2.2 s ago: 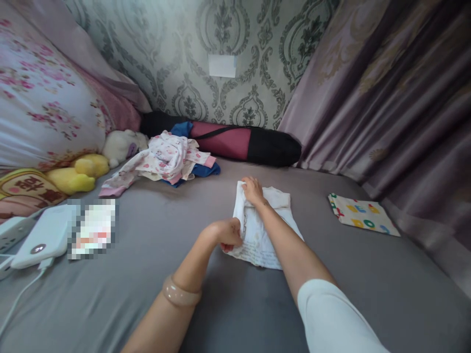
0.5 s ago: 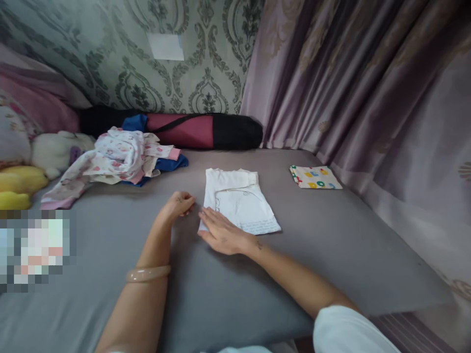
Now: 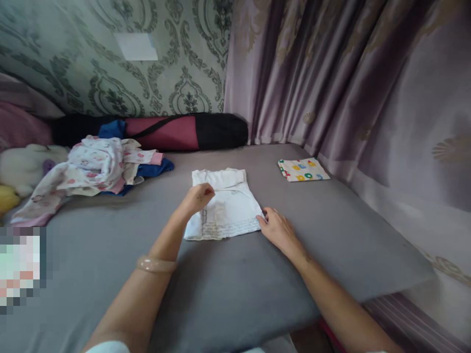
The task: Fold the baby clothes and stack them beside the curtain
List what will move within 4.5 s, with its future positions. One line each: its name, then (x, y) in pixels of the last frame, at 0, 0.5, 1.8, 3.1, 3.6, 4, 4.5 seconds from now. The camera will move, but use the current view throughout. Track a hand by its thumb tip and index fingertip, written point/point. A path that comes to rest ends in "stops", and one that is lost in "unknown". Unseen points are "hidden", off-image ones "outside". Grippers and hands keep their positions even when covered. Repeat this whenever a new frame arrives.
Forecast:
left hand: (212, 195)/(214, 196) (235, 188)/(237, 189) (260, 221)/(257, 212) (266, 223)/(266, 221) (201, 196)/(202, 186) stops
right hand: (260, 217)/(263, 214) (256, 224)/(251, 216) (252, 177)/(245, 175) (231, 181)/(231, 172) (217, 174)/(212, 172) (222, 171)/(220, 172) (208, 177)/(212, 169)

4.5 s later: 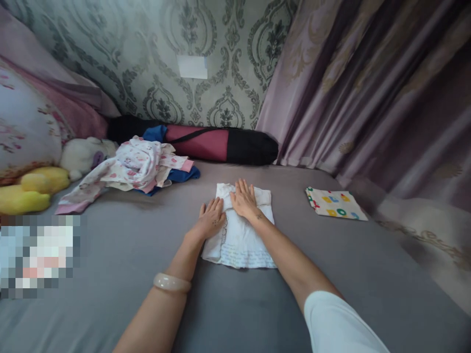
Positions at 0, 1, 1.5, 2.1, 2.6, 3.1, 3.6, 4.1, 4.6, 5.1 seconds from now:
left hand: (223, 212)/(224, 200) (233, 193)/(238, 192) (238, 198)/(236, 189) (235, 196)/(226, 187) (231, 195)/(225, 187) (241, 202)/(239, 193) (209, 225)/(204, 231) (216, 242)/(205, 249) (210, 257)/(220, 237) (208, 248)/(215, 245)
right hand: (231, 193)/(236, 184) (244, 204)/(241, 204) (247, 206)/(246, 209) (247, 200)/(249, 190) (262, 198)/(260, 189) (248, 202)/(244, 194) (287, 226)/(283, 231) (282, 250)/(282, 250) (287, 262)/(275, 241) (289, 258)/(284, 256)

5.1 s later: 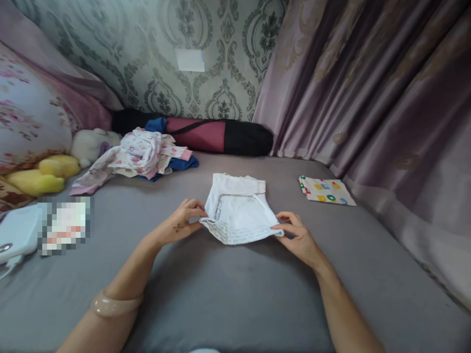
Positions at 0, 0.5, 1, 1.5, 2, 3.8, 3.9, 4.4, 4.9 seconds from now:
white baby shirt: (239, 209) (237, 239) (237, 213) (236, 208) stops
left hand: (203, 223)/(210, 221) (194, 253)/(206, 250) (210, 200)/(212, 198) (210, 191)/(209, 189) (205, 192)/(204, 191) (212, 199)/(207, 202) (210, 196)/(205, 199) (213, 196)/(210, 184) (211, 200)/(211, 201)
right hand: (276, 232)/(271, 231) (282, 273)/(276, 272) (268, 205)/(265, 205) (264, 198)/(265, 196) (274, 197)/(272, 196) (260, 203)/(263, 203) (261, 201)/(268, 198) (261, 206)/(258, 199) (263, 209)/(263, 205)

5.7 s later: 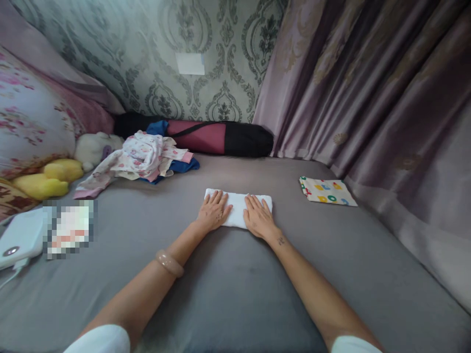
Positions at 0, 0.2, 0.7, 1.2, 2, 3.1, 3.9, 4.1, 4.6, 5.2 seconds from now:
white baby shirt: (238, 210) (238, 210) (238, 210) (238, 210) (238, 210) (239, 209) (219, 203) (215, 202) (214, 206) (212, 206)
left hand: (231, 206)/(228, 196) (226, 206)/(220, 194) (225, 200)/(221, 185) (225, 200)/(225, 190) (195, 180)/(200, 177) (236, 210)/(235, 199) (210, 195)/(216, 192) (199, 192)/(205, 199) (203, 200)/(200, 197) (191, 196)/(194, 192)
right hand: (246, 211)/(246, 198) (254, 210)/(254, 198) (255, 203)/(257, 187) (249, 204)/(250, 192) (204, 210)/(207, 197) (260, 207)/(261, 209) (214, 192)/(217, 196) (204, 196)/(210, 194) (217, 185)/(219, 171) (218, 187)/(218, 180)

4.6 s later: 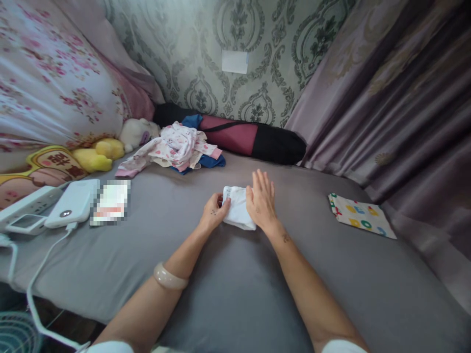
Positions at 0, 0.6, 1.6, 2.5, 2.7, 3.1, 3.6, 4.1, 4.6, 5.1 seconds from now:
white baby shirt: (239, 208) (238, 208) (241, 207) (260, 195) (299, 205) (363, 212) stops
left hand: (229, 200)/(226, 196) (219, 194)/(221, 190) (225, 200)/(221, 197) (245, 206)/(236, 198) (240, 204)/(231, 197) (240, 207)/(231, 199) (240, 207)/(229, 199) (240, 208)/(230, 199) stops
right hand: (249, 188)/(251, 174) (247, 190)/(245, 183) (260, 204)/(259, 192) (265, 211)/(270, 193) (306, 206)/(304, 202) (375, 214)/(378, 210) (372, 213)/(372, 207) (388, 227)/(384, 227) (357, 203)/(362, 194) (355, 207)/(357, 201)

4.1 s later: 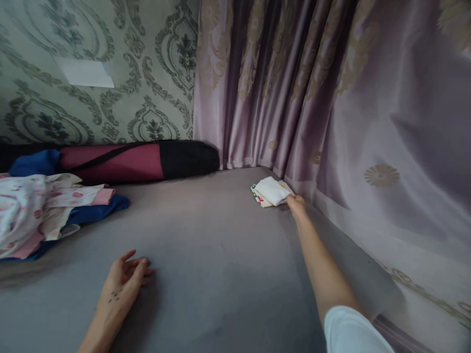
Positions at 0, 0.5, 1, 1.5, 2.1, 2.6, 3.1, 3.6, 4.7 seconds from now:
pink-patterned baby top with pink cuffs: (16, 214) (16, 214) (16, 214) (16, 214) (16, 214) outside outside (119, 234) (199, 263)
left hand: (151, 258)/(139, 250) (150, 257)/(138, 251) (151, 257)/(143, 251) (147, 259)/(156, 254) (19, 241)/(13, 223) outside outside (80, 229)/(81, 196) (158, 236)/(168, 231)
right hand: (288, 195)/(288, 196) (266, 187)/(267, 178) (267, 190)/(267, 184) (218, 219)/(217, 210) (194, 239)/(192, 226) (193, 239)/(192, 226) (193, 239)/(191, 227) (194, 230)/(189, 225) (199, 231)/(192, 223)

